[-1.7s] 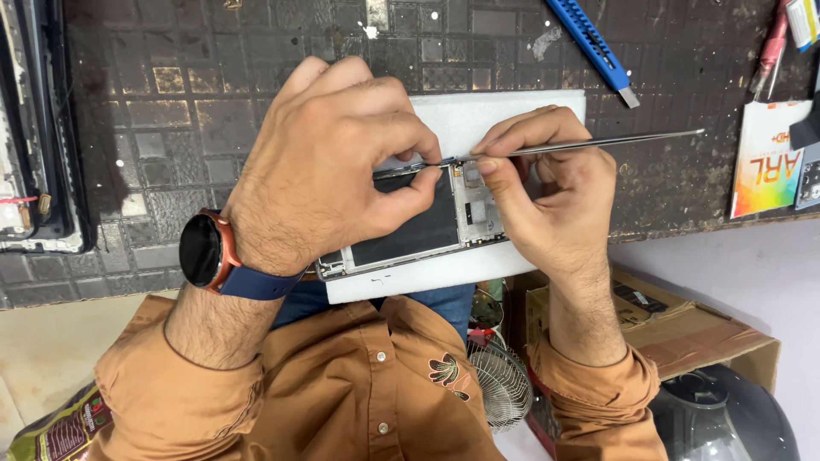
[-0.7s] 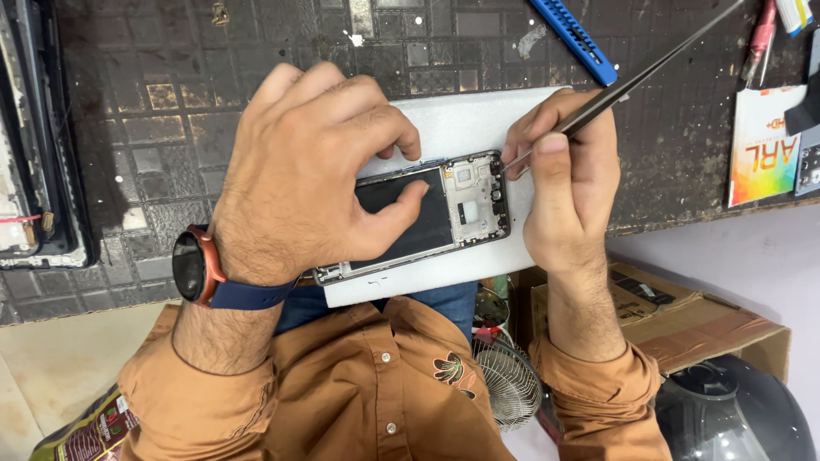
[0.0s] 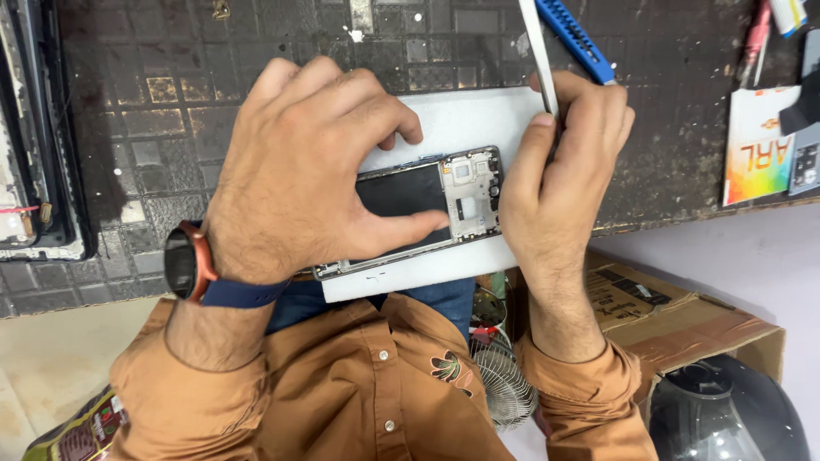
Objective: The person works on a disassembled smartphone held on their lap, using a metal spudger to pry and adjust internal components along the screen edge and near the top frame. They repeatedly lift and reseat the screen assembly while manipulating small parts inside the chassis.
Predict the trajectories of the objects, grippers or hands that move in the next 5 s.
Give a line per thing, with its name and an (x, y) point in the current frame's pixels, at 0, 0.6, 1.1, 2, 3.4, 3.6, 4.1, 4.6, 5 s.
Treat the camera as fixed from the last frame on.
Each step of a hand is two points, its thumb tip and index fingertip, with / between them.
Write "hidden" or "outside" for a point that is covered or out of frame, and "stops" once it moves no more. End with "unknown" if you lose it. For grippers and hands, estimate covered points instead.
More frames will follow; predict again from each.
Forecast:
metal tweezers: (541, 58) (523, 49) stops
left hand: (434, 222)/(403, 140) (429, 250)/(389, 141) (425, 250)/(393, 153) (440, 254)/(434, 173) (428, 252)/(417, 170) (434, 251)/(419, 168) (428, 253)/(426, 172) (427, 256)/(421, 168) (429, 256)/(418, 162)
right hand: (546, 123)/(542, 100) (468, 164)/(439, 136) (469, 165)/(444, 151) (486, 185)/(464, 178) (480, 180)/(480, 171) (482, 180)/(481, 172) (484, 178)/(481, 170) (485, 171)/(477, 159) (484, 167)/(475, 154)

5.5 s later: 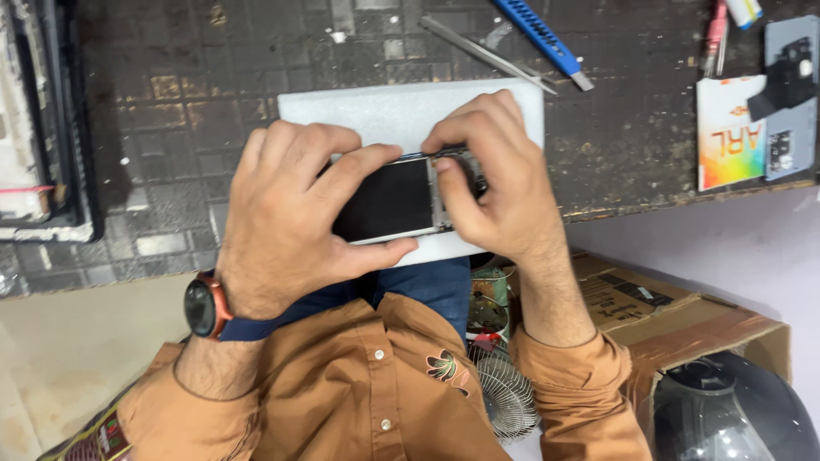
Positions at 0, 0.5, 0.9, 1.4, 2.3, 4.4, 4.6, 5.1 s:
smartphone chassis frame: (387, 200) (386, 198) (385, 194) (386, 193) (400, 186) hidden hidden hidden
right hand: (450, 163)/(441, 148) (443, 160)/(432, 144) (442, 159)/(431, 141) (442, 156)/(435, 143) (505, 150)/(482, 147) unknown

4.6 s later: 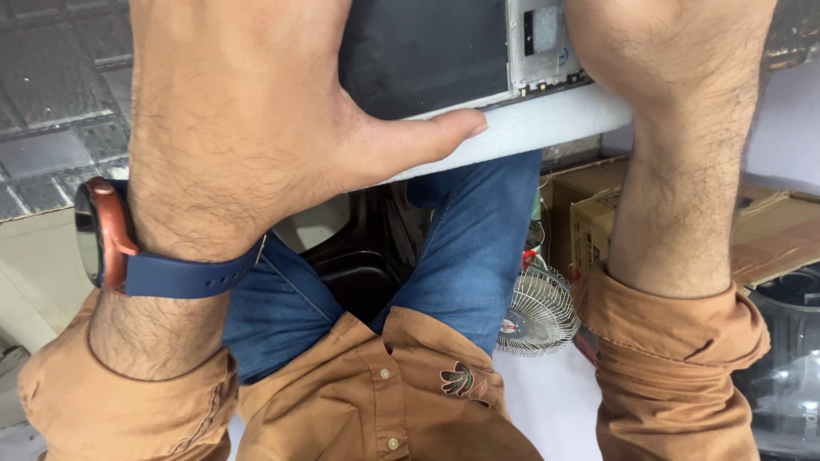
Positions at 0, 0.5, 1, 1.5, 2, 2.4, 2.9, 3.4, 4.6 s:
smartphone chassis frame: hidden hidden (446, 54) (463, 104) outside outside (382, 53) outside (402, 3)

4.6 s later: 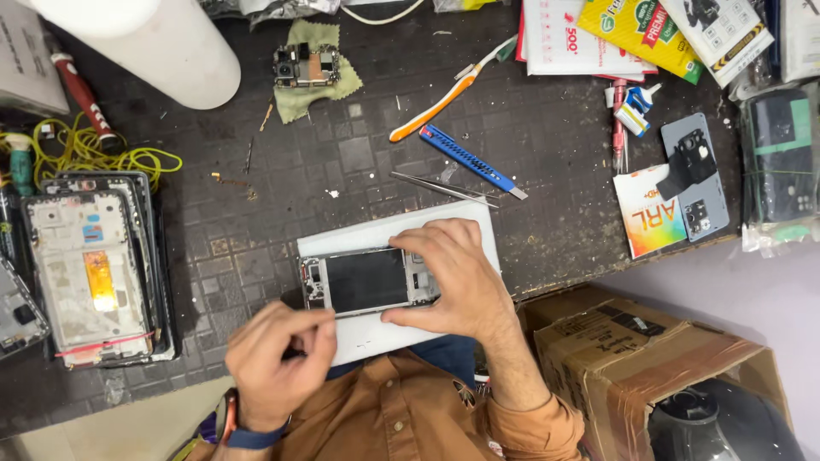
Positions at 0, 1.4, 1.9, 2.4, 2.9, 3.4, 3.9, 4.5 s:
smartphone chassis frame: (370, 279) (374, 267) (375, 270) (376, 272) (384, 270) (384, 281) (398, 248) (398, 249)
left hand: (330, 311)/(324, 309) (289, 282)/(288, 274) (300, 293)/(287, 270) (299, 280)/(277, 261) (307, 280)/(280, 255) (301, 286)/(278, 261) (310, 291)/(285, 258) (342, 291)/(304, 237)
right hand: (387, 318)/(396, 240) (471, 229)/(461, 207) (450, 228)/(435, 210) (414, 269)/(421, 220) (396, 312)/(404, 235) (409, 281)/(419, 265) (426, 264)/(434, 268) (426, 280)/(438, 261)

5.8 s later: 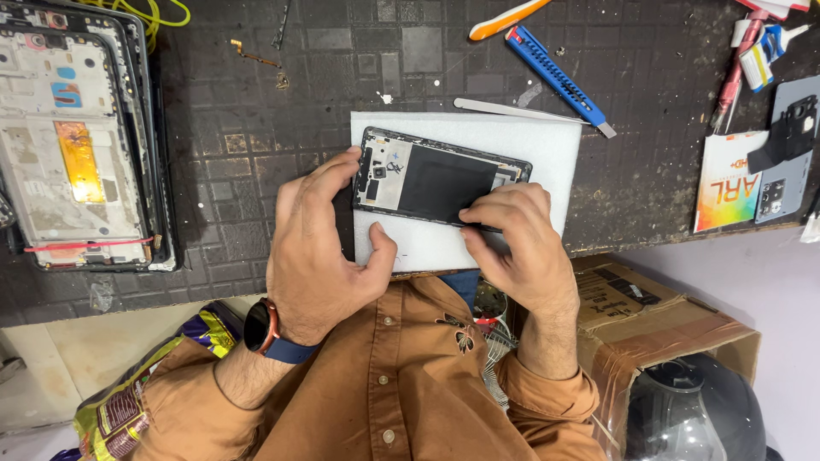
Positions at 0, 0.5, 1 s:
right hand: (460, 231)/(469, 215) (507, 235)/(524, 213) (569, 213)/(581, 201)

